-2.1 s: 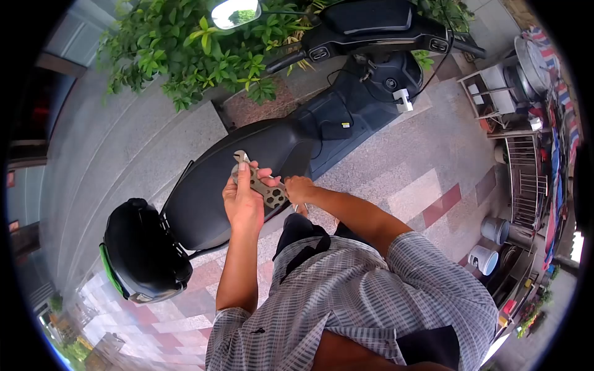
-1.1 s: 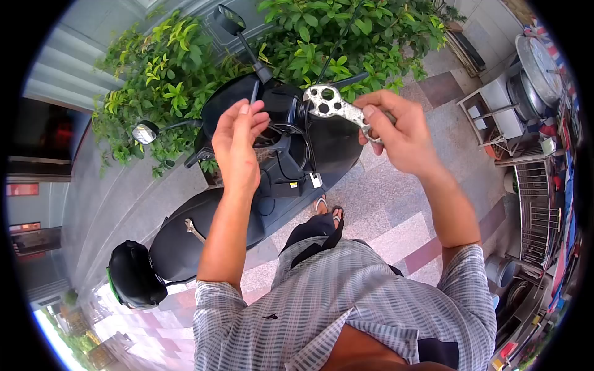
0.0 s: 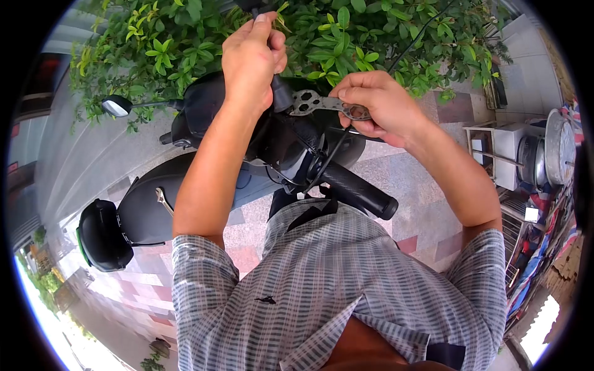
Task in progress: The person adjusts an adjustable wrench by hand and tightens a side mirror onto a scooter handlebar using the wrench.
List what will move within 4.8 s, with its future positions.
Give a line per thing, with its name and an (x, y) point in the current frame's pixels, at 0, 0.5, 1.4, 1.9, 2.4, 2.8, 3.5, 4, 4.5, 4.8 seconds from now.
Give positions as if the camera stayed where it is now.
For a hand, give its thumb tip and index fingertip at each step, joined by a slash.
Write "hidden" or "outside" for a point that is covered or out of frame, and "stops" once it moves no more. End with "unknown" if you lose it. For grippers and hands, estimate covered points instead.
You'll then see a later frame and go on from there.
flat multi-hole dog-bone wrench: (329, 103) (324, 91) (326, 96) (372, 89) (391, 80) (373, 77) (339, 97) (336, 106) (337, 110) (341, 101)
right hand: (343, 95)/(332, 99) (329, 79)/(323, 83) (331, 85)/(322, 93) (394, 92)/(370, 77) (397, 96)/(385, 68) (377, 68)/(374, 59) (344, 94)/(343, 85) (347, 105)/(343, 97) (344, 111)/(344, 102) (345, 100)/(344, 95)

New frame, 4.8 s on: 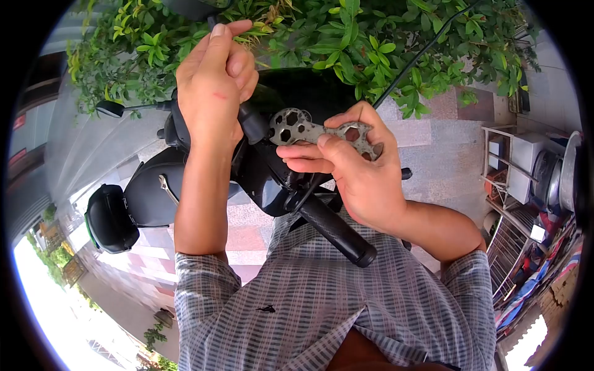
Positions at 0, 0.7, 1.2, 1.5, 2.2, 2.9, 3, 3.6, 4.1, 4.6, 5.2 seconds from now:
flat multi-hole dog-bone wrench: (324, 134) (310, 98) (312, 153) (335, 119) (324, 139) (200, 244) (200, 243) (160, 202) (162, 197) (165, 201) (165, 201)
metal adjustable wrench: (171, 193) (171, 193) (171, 193) (171, 193) (171, 193) (171, 193) (171, 193) (171, 193) (171, 193) (177, 193) (225, 255)
left hand: (225, 26)/(249, 28) (222, 26)/(251, 26) (221, 30)/(246, 30) (221, 29)/(246, 31) (202, 187)/(223, 155) (166, 254)/(162, 240) (165, 254)/(163, 240) (156, 207)/(156, 206) (159, 200)/(157, 200) (182, 201)/(190, 207) (262, 291)/(261, 285)
right hand: (328, 133)/(329, 125) (316, 85)/(313, 84) (310, 158)/(314, 146) (343, 117)/(340, 108) (360, 148)/(334, 130) (211, 278)/(209, 260) (213, 273)/(212, 259) (214, 232)/(217, 222) (225, 226)/(230, 218) (214, 235)/(215, 225) (212, 336)/(200, 304)

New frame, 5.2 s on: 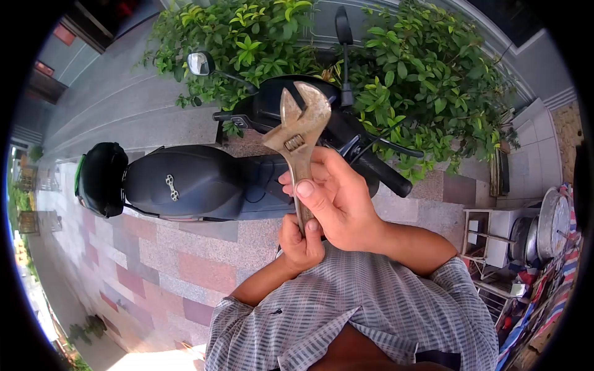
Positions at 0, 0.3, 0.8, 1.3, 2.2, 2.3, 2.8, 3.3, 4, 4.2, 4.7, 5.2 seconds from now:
metal adjustable wrench: (301, 167) (410, 204) (444, 204) (425, 228) (482, 256) (484, 256) (501, 266) (544, 298) (555, 293) (556, 290) (557, 279) (558, 267)
left hand: (314, 219)/(310, 219) (419, 228)/(414, 204) (458, 200)/(452, 199) (431, 219)/(427, 222) (489, 250)/(486, 252) (493, 251)/(490, 253) (507, 260)/(503, 261) (500, 245)/(497, 246) (488, 228)/(486, 228) (493, 223)/(491, 223) (516, 224)/(514, 224) (564, 254)/(562, 257)
right hand: (303, 184)/(300, 157) (429, 213)/(419, 213) (446, 214)/(436, 216) (432, 234)/(425, 241) (487, 260)/(475, 270) (487, 260)/(476, 267) (505, 269)/(494, 278) (540, 299)/(545, 298) (551, 298)/(552, 297) (553, 295)/(554, 294) (549, 295)/(549, 295) (555, 273)/(557, 273)

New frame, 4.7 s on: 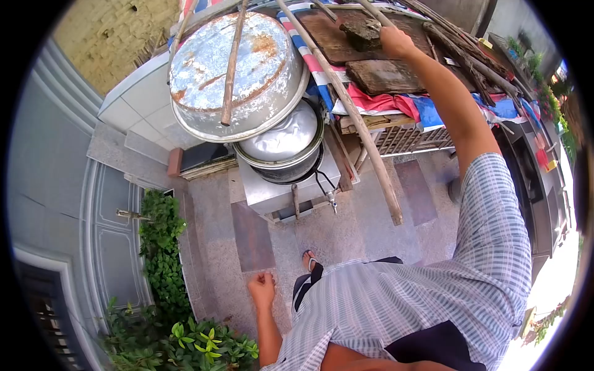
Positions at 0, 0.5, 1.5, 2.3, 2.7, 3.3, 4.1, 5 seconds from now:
metal adjustable wrench: (376, 80) (345, 161) (355, 308) (325, 326) (306, 321) (293, 330) (283, 333) (298, 333)
left hand: (267, 273)/(269, 276) (279, 185)/(293, 167) (320, 303)/(323, 295) (274, 305)/(286, 305) (273, 313)/(281, 310) (274, 329)/(256, 315) (271, 334)/(254, 323) (295, 337)/(290, 335)
right hand: (387, 43)/(386, 41) (369, 182)/(372, 159) (331, 311)/(343, 305) (308, 317)/(304, 319) (308, 325)/(306, 324) (303, 334)/(304, 334) (301, 336)/(300, 336) (316, 333)/(307, 331)

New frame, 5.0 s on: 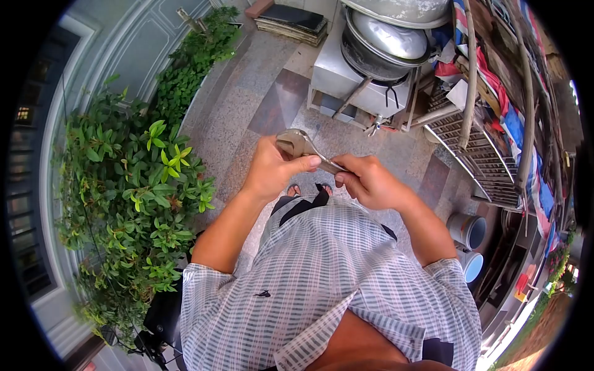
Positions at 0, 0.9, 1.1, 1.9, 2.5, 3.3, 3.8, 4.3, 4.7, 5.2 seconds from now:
metal adjustable wrench: (322, 161) (320, 165) (319, 156) (281, 154) (290, 131) (304, 130) (305, 131) (305, 129) (316, 140) (321, 153)
left hand: (318, 162)/(312, 158) (310, 159)/(309, 161) (312, 148)/(314, 141) (286, 138)/(296, 136) (289, 156)/(298, 162) (306, 151)/(314, 161) (305, 153)/(313, 162) (308, 150)/(318, 163) (309, 153)/(311, 158) (288, 118)/(293, 122)
right hand: (340, 176)/(332, 168) (337, 180)/(332, 172) (328, 170)/(321, 166) (289, 102)/(271, 98) (302, 87)/(293, 81) (312, 90)/(304, 87) (309, 93)/(303, 87) (305, 89)/(302, 87) (312, 104)/(302, 112) (297, 140)/(297, 141)

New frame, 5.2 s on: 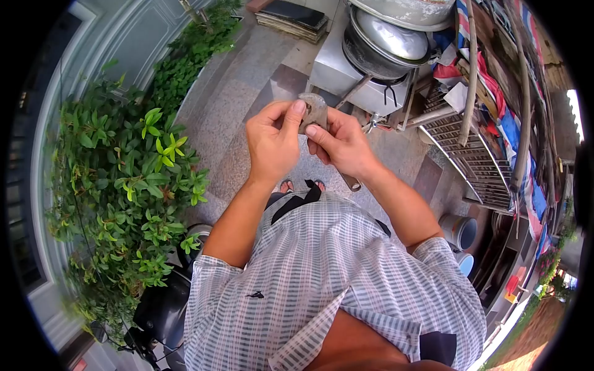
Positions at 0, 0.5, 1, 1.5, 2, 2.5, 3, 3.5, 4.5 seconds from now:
metal adjustable wrench: (329, 141) (333, 151) (334, 153) (334, 155) (335, 149) (332, 148) (335, 144) (333, 146) (329, 148)
left hand: (300, 103)/(303, 108) (302, 107)/(308, 111) (303, 111)/(308, 115) (308, 110)/(308, 116) (310, 103)/(315, 108) (302, 109)/(308, 116) (305, 103)/(312, 110) (306, 108)/(309, 114) (301, 114)/(303, 120)
right hand: (306, 127)/(305, 128) (306, 133)/(306, 137) (311, 134)/(314, 140) (317, 136)/(315, 142) (315, 128)/(314, 135) (310, 131)/(313, 138) (311, 124)/(312, 129) (311, 126)/(312, 132) (308, 130)/(309, 137)

